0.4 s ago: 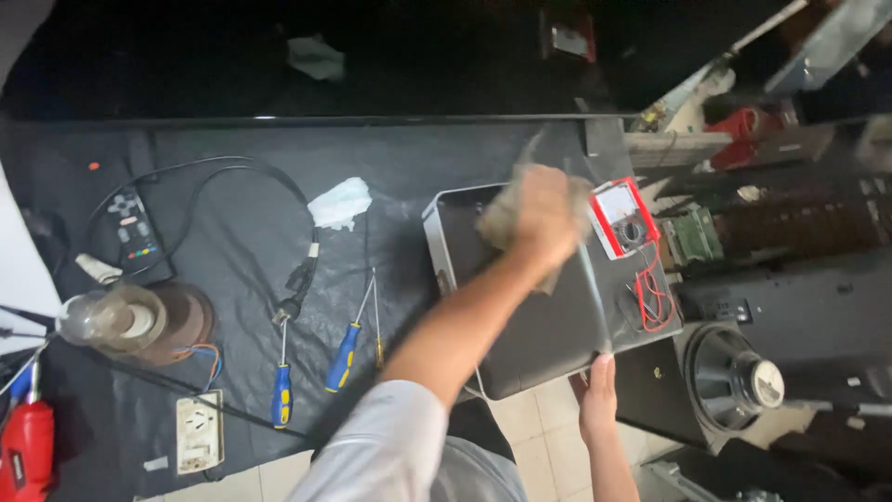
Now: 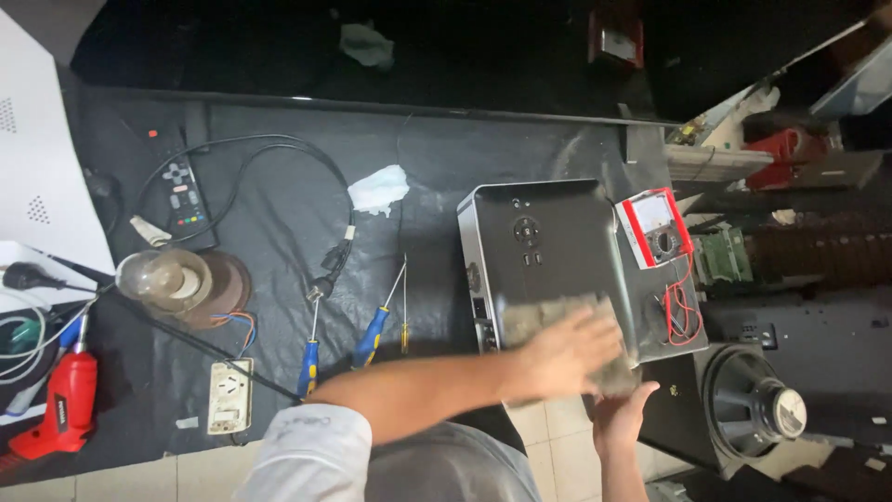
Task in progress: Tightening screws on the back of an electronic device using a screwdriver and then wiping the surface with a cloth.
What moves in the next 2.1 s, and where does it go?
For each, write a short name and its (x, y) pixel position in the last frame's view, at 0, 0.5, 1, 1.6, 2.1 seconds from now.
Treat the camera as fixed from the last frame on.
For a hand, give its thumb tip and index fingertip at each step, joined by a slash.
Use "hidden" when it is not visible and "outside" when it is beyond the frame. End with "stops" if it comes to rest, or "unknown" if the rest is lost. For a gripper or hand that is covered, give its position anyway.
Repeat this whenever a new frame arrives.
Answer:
grey-brown cleaning cloth: (564, 342) (531, 310) (496, 222) (491, 383) (128, 384)
left hand: (600, 382)/(617, 338) (555, 323)/(546, 271) (509, 234)/(493, 197) (495, 412)/(496, 403) (133, 424)/(110, 394)
right hand: (659, 384)/(614, 359) (654, 389)/(612, 360) (652, 383)/(618, 360) (631, 372)/(601, 347) (660, 373)/(648, 352)

